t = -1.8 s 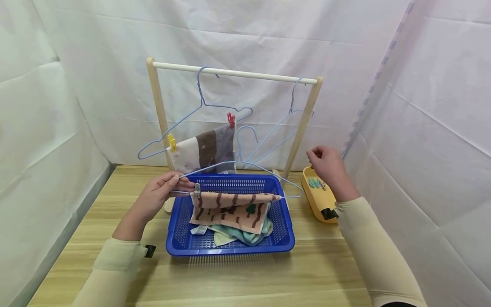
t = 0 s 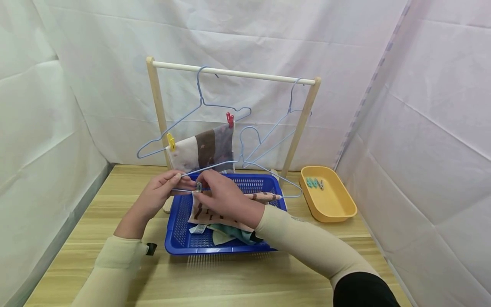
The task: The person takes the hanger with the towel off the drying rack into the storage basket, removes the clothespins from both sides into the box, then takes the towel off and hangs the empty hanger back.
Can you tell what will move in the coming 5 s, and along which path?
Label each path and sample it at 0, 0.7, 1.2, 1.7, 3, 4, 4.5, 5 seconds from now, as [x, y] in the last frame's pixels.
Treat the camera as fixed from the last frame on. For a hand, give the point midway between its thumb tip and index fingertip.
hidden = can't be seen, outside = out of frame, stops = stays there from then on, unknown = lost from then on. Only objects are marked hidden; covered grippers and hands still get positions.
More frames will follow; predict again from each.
peach towel with brown stripes: [221, 217] [220, 218] [220, 218] [220, 219] [221, 216] [230, 209] stops
pale gray-green clothespin: [199, 187] [199, 186] [199, 186] [200, 185] [216, 187] [296, 151] [317, 152] [320, 157]
right hand: [194, 190] [194, 191] [195, 190] [195, 187] [210, 188] [292, 151] [311, 150] [317, 156]

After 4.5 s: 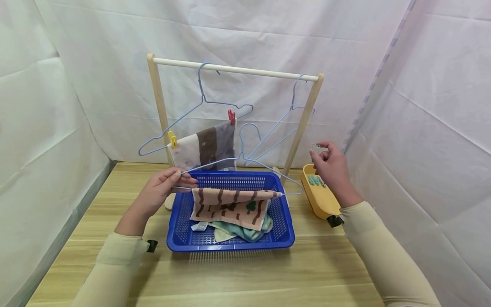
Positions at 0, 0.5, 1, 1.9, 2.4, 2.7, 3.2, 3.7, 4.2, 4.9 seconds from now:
pale gray-green clothespin: [319, 150] [322, 155] [318, 165] [313, 182] [313, 184] [313, 185] hidden hidden hidden [314, 191]
right hand: [314, 148] [319, 154] [315, 166] [312, 187] [311, 188] [311, 187] [313, 177] [310, 153] [261, 180] [231, 193]

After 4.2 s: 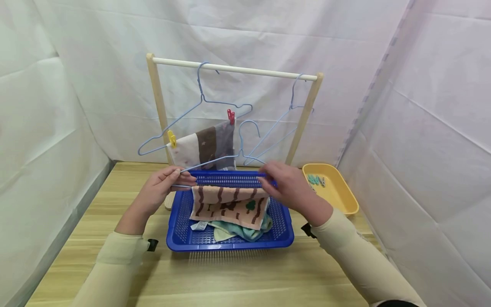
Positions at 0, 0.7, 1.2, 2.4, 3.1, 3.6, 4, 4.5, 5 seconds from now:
peach towel with brown stripes: [230, 205] [228, 206] [228, 206] [228, 201] [231, 199] [235, 193] [235, 190] [237, 185] [236, 180]
right hand: [260, 179] [230, 193] [232, 195] [232, 181] [234, 170] [237, 160] [238, 153] [242, 145] [248, 135]

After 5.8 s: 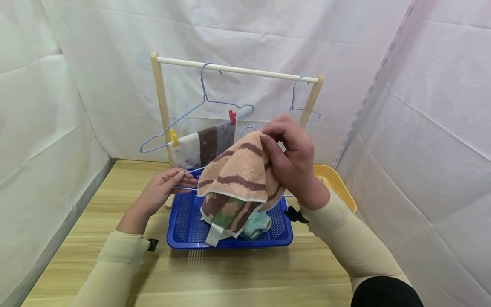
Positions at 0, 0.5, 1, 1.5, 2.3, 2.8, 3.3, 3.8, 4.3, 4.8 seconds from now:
light blue wire hanger: [241, 171] [241, 171] [240, 170] [239, 170] [238, 168] [239, 167] [238, 167] [238, 166] [235, 164] [230, 159]
peach towel with brown stripes: [239, 182] [234, 197] [228, 203] [225, 211] [219, 221] [214, 222] [216, 218] stops
left hand: [187, 176] [187, 176] [187, 175] [186, 176] [186, 174] [185, 173] [184, 173] [183, 173] [181, 172] [172, 170]
right hand: [259, 134] [238, 155] [227, 175] [224, 198] [217, 216] [214, 222] [219, 212] [250, 204] [279, 198] [290, 198]

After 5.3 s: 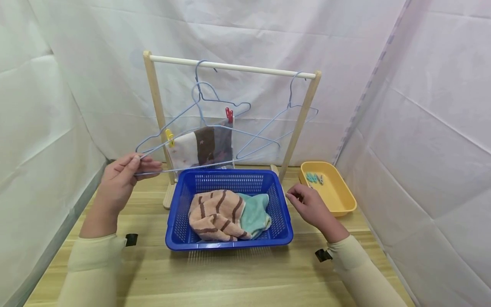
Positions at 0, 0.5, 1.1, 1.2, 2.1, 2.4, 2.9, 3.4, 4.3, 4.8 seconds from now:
light blue wire hanger: [209, 139] [190, 121] [215, 104] [222, 105] [243, 111] [243, 114] [244, 117] stops
left hand: [143, 161] [127, 148] [157, 126] [166, 124] [196, 124] [197, 127] [198, 131] [198, 134] [190, 135] [165, 132]

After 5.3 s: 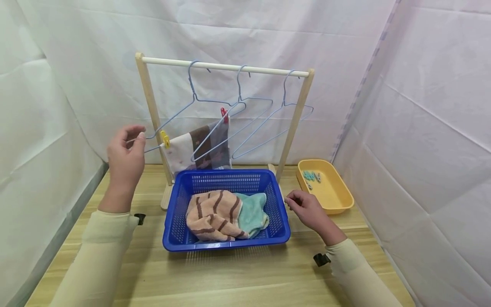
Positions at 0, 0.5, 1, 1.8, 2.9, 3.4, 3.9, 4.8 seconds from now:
blue notched wire hanger: [192, 115] [191, 115] [191, 115] [192, 116] [188, 104] [175, 101] [163, 105] [156, 108]
white, brown and gray towel: [199, 148] [199, 148] [198, 148] [199, 149] [197, 142] [188, 142] [179, 149] [174, 152]
yellow clothespin: [165, 138] [165, 138] [165, 139] [165, 140] [158, 133] [143, 134] [129, 139] [116, 144]
red clothespin: [224, 114] [224, 114] [223, 115] [225, 116] [224, 105] [217, 105] [210, 110] [209, 116]
left hand: [141, 131] [148, 132] [149, 134] [149, 135] [138, 130] [120, 130] [103, 132] [86, 134]

